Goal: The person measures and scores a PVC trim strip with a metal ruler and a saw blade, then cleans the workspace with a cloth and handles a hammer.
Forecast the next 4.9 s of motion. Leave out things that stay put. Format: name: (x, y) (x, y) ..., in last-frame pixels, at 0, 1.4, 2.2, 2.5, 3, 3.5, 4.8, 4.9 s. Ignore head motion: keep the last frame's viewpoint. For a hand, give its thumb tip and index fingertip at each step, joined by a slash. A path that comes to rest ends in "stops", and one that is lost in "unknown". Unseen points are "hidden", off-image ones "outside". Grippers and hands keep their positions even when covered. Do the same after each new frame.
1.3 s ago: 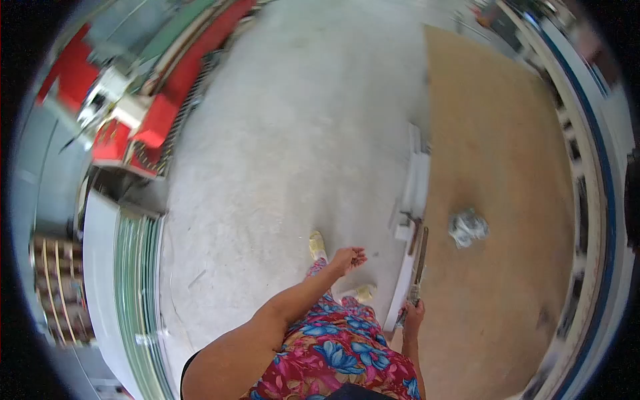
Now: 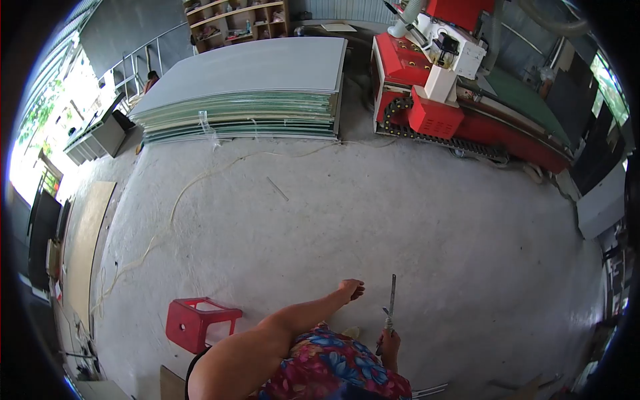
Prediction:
saw blade with cloth-wrapped handle, bunched with a small metal ruler: (389, 318) (403, 300) (393, 279) (399, 257) (400, 239) (377, 222) (355, 248) (335, 254)
left hand: (361, 282)/(363, 283) (338, 257)/(342, 257) (293, 228)/(296, 229) (304, 204)/(307, 204) (327, 183)/(331, 185) (315, 147)/(318, 148) (361, 173)/(364, 179) (364, 178)/(366, 184)
right hand: (385, 330)/(383, 334) (398, 306)/(393, 314) (386, 284)/(384, 288) (392, 261)/(389, 265) (392, 243)/(389, 247) (368, 223)/(365, 226) (343, 242)/(340, 246) (324, 244)/(321, 247)

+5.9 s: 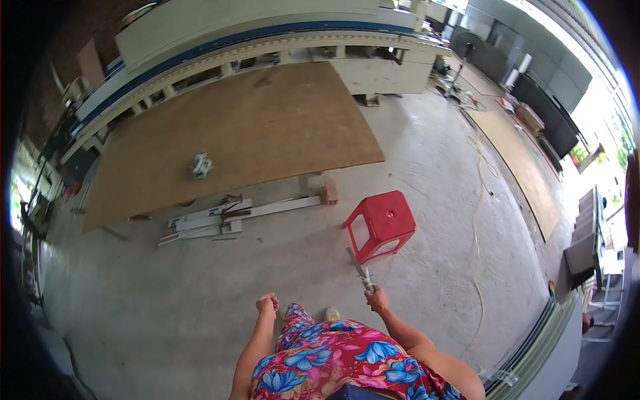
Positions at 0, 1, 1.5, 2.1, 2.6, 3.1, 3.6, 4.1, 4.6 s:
saw blade with cloth-wrapped handle, bunched with a small metal ruler: (364, 275) (266, 150) (252, 159) (248, 165) (257, 163) stops
left hand: (270, 295)/(272, 294) (247, 163)/(249, 164) (238, 165)/(239, 164) (241, 171)/(239, 165) (251, 166)/(254, 158) (255, 170)/(256, 157) (266, 198)/(265, 181) (317, 235)/(312, 222) (286, 215)/(280, 208)
right hand: (367, 293)/(369, 291) (272, 159)/(276, 155) (266, 163)/(264, 159) (265, 168)/(262, 156) (282, 181)/(285, 168) (312, 212)/(320, 204) (333, 245)/(339, 242) (389, 330)/(393, 331) (368, 303)/(370, 303)

